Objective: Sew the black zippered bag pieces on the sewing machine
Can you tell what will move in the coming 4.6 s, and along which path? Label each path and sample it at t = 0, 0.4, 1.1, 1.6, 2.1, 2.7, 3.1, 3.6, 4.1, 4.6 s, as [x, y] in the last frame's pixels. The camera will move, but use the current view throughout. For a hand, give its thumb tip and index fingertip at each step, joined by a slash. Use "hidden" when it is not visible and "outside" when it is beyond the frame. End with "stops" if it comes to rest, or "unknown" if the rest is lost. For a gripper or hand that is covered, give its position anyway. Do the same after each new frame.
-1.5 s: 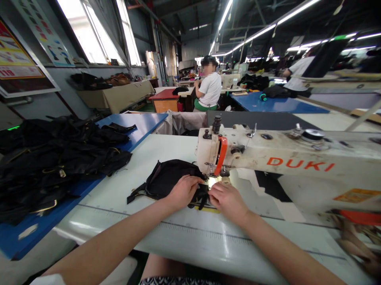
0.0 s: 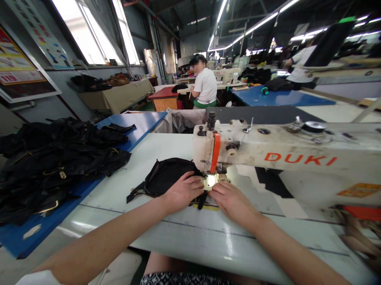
black zippered bag piece: [170, 177] [170, 177] [170, 178] [170, 177] [172, 168] [173, 167] [162, 186] [166, 199] [113, 266] outside
left hand: [201, 195]/[205, 194] [201, 197]/[208, 194] [204, 201]/[208, 196] [203, 197]/[207, 195] [201, 185]/[207, 183] [202, 183]/[207, 181] [183, 227]/[191, 223] [140, 181]/[142, 182] [113, 202]/[127, 203] [126, 243]/[135, 247]
right hand: [213, 198]/[208, 197] [213, 198]/[209, 198] [214, 194]/[207, 191] [213, 196]/[208, 194] [212, 189]/[208, 187] [214, 191]/[208, 187] [203, 210]/[194, 203] [194, 225]/[187, 223] [142, 245]/[124, 228] [155, 238]/[152, 246]

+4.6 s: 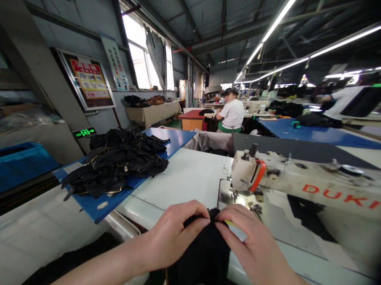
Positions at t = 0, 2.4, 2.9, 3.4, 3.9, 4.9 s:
black zippered bag piece: [201, 253] outside outside outside outside outside
left hand: [206, 218]/[209, 224] outside [213, 281]/outside outside/[222, 280] [228, 279]/[227, 272] [224, 258]/[225, 257]

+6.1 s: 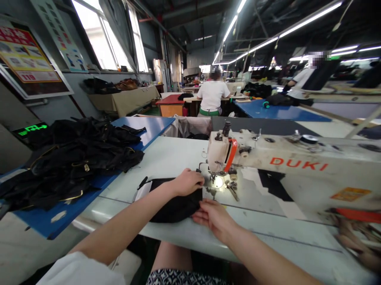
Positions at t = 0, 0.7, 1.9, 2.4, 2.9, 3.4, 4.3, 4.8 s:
black zippered bag piece: [173, 203] [175, 201] [187, 189] [187, 189] [187, 189] [189, 188] [186, 189] [186, 188]
left hand: [200, 186]/[201, 188] [204, 186]/[204, 187] [211, 176]/[213, 172] [211, 175]/[213, 171] [207, 177]/[211, 174] [191, 176]/[192, 174] [205, 176]/[205, 172] [199, 176]/[204, 178]
right hand: [197, 203]/[198, 204] [205, 199]/[202, 200] [218, 193]/[217, 196] [217, 194]/[217, 196] [218, 196]/[215, 197] [218, 197]/[214, 197] stops

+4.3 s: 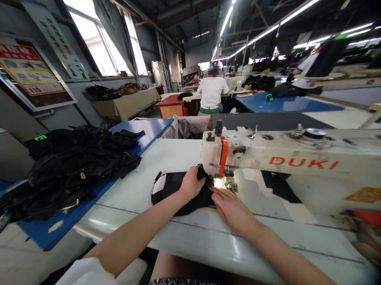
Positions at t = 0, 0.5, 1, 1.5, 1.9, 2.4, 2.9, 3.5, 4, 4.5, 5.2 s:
left hand: [202, 179]/[202, 174] [196, 179]/[202, 180] [207, 189]/[210, 189] [210, 187]/[210, 188] [212, 188]/[209, 190] [212, 188]/[211, 190] [212, 190]/[212, 188] [213, 189]/[212, 188] [213, 189]/[210, 191] [215, 191]/[212, 193] [212, 202]/[215, 192]
right hand: [217, 201]/[210, 201] [217, 203]/[209, 200] [217, 204]/[209, 201] [217, 207]/[210, 204] [218, 206]/[209, 203] [218, 207]/[210, 203] [218, 206]/[210, 203] [217, 206]/[210, 203] [218, 208]/[211, 205] [218, 210]/[210, 207] [223, 196]/[215, 194]

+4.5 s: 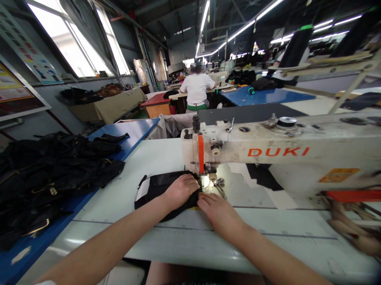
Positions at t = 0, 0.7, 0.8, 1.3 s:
left hand: [201, 189]/[199, 192] [199, 201]/[202, 190] stops
right hand: [205, 208]/[197, 206] [209, 194]/[201, 192] [207, 192]/[201, 192] [206, 192]/[201, 191]

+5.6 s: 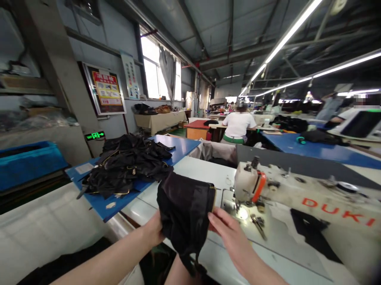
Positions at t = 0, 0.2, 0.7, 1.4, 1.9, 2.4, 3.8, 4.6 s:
black zippered bag piece: [186, 215] [189, 222] [194, 226] [200, 230] [198, 253] [196, 253] [197, 264] [192, 189]
left hand: [177, 207]/[187, 215] [179, 226]/[186, 226] [165, 233]/[165, 228] [178, 236]/[181, 226] [202, 214]/[199, 210] [188, 220]/[188, 203] [202, 247]/[207, 229] [202, 201]/[204, 200]
right hand: [207, 214]/[200, 213] [214, 212]/[208, 209] [212, 210]/[210, 206] [214, 227]/[210, 209] [213, 229]/[212, 226] [218, 230]/[210, 221] [208, 242]/[199, 245] [206, 211]/[201, 197]

